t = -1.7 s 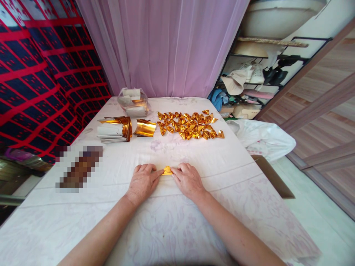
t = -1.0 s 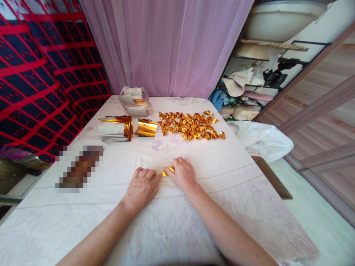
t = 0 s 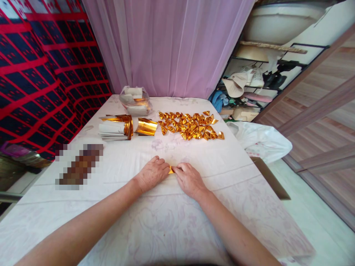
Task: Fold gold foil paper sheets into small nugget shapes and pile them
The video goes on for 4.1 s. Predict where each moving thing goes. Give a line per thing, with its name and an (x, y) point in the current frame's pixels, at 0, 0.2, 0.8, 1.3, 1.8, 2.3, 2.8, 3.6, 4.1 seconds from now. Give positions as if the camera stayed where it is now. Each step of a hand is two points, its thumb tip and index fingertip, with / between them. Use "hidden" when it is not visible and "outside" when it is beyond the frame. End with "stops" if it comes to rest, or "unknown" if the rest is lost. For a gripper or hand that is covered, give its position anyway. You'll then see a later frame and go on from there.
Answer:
gold foil nugget: (171, 170) (171, 170) (170, 170) (170, 168) (169, 168) (168, 167) stops
left hand: (167, 172)/(166, 173) (169, 173)/(169, 171) (167, 172)/(169, 170) (167, 173)/(170, 169) (164, 172)/(163, 170) (163, 168)/(162, 169) (162, 165)/(164, 163) (162, 164)/(162, 165) (162, 164)/(161, 167)
right hand: (176, 173)/(172, 170) (179, 174)/(173, 171) (178, 176)/(173, 170) (177, 176)/(171, 170) (176, 173)/(175, 172) (174, 167)/(173, 168) (175, 164)/(173, 167) (177, 164)/(173, 162) (176, 165)/(174, 169)

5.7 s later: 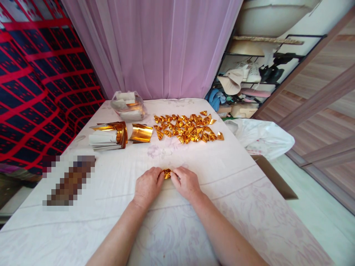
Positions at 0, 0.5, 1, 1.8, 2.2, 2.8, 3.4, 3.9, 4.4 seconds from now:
gold foil nugget: (167, 174) (165, 173) (172, 146) (175, 142) stops
gold foil sheet with white backing: (141, 133) (141, 133) (141, 133) (141, 133) (141, 133) (141, 133) (143, 135) (144, 134) (165, 170)
left hand: (161, 173)/(162, 176) (159, 171)/(159, 170) (147, 159)/(149, 160) (149, 160)/(150, 161) (141, 156)/(144, 158) (129, 155)/(133, 156) (130, 154)/(135, 156) (129, 155)/(134, 155) (135, 157)/(137, 153)
right hand: (173, 173)/(172, 178) (173, 177)/(173, 181) (179, 152)/(178, 155) (176, 145)/(176, 148) (166, 154)/(168, 158) (146, 143)/(148, 139) (148, 145)/(150, 146) (154, 143)/(153, 146) (171, 157)/(168, 155)

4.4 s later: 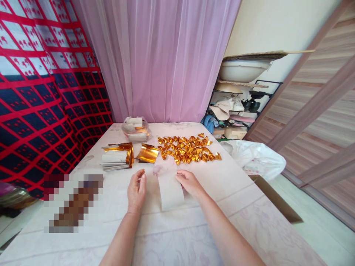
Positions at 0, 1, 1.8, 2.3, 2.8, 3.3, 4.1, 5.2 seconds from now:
left hand: (144, 176)/(145, 172) (165, 190)/(166, 184) stops
right hand: (176, 176)/(173, 175) (207, 155)/(205, 152) (210, 147)/(207, 148) (201, 150)/(197, 150) (201, 149)/(197, 149) (211, 149)/(208, 147) (206, 159)/(205, 157) (183, 187)/(179, 184)

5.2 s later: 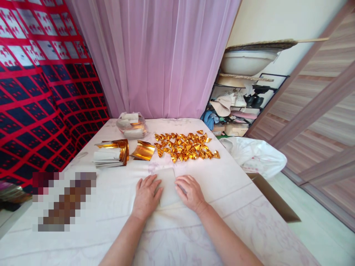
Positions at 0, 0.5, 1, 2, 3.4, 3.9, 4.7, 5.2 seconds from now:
gold foil sheet with white backing: (168, 188) (167, 190) (169, 196) stops
left hand: (160, 188)/(162, 182) (165, 206)/(167, 192) (160, 195)/(164, 190) (164, 193)/(166, 187) (162, 189)/(163, 190) (162, 189)/(161, 186) (162, 190)/(162, 190) (162, 189)/(163, 191)
right hand: (178, 185)/(174, 183) (174, 199)/(172, 195) (177, 195)/(175, 195) (176, 189)/(175, 190) (179, 188)/(177, 192) (180, 188)/(178, 192) stops

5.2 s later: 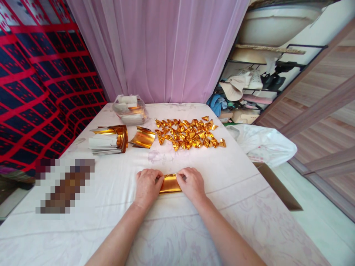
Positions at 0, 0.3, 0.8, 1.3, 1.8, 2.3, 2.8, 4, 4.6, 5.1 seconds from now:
left hand: (162, 177)/(163, 179) (162, 176)/(162, 176) (163, 180)/(166, 177) (164, 184)/(166, 177) (164, 185)/(166, 177) (167, 191)/(166, 176) (167, 192)/(166, 177) (175, 191)/(166, 177) (163, 195)/(165, 177) (163, 195)/(165, 178)
right hand: (179, 174)/(179, 177) (179, 173)/(179, 177) (178, 174)/(177, 175) (172, 179)/(169, 181) (172, 187)/(172, 188) (176, 191)/(175, 187) (187, 191)/(182, 188) (178, 188)/(177, 187) (178, 188)/(177, 187) (172, 190)/(177, 186)

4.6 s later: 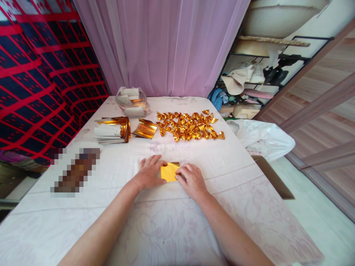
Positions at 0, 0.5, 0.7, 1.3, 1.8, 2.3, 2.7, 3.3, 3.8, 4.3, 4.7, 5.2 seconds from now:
left hand: (163, 181)/(166, 166) (164, 181)/(166, 166) (164, 179)/(166, 166) (162, 181)/(166, 166) (162, 181)/(165, 165) (162, 181)/(165, 165) (161, 181)/(165, 166) (165, 166)/(167, 167) (165, 167)/(167, 165) (165, 167)/(165, 169) (165, 167)/(166, 169) (163, 168)/(164, 168)
right hand: (178, 175)/(176, 174) (172, 177)/(177, 174) (171, 179)/(176, 174) (174, 177)/(171, 166) (175, 179)/(175, 164) (167, 197)/(166, 176) (181, 186)/(175, 178) (180, 171)/(178, 170) (179, 166)/(177, 169) (182, 166)/(179, 170) (182, 167)/(179, 171) (179, 165)/(178, 168)

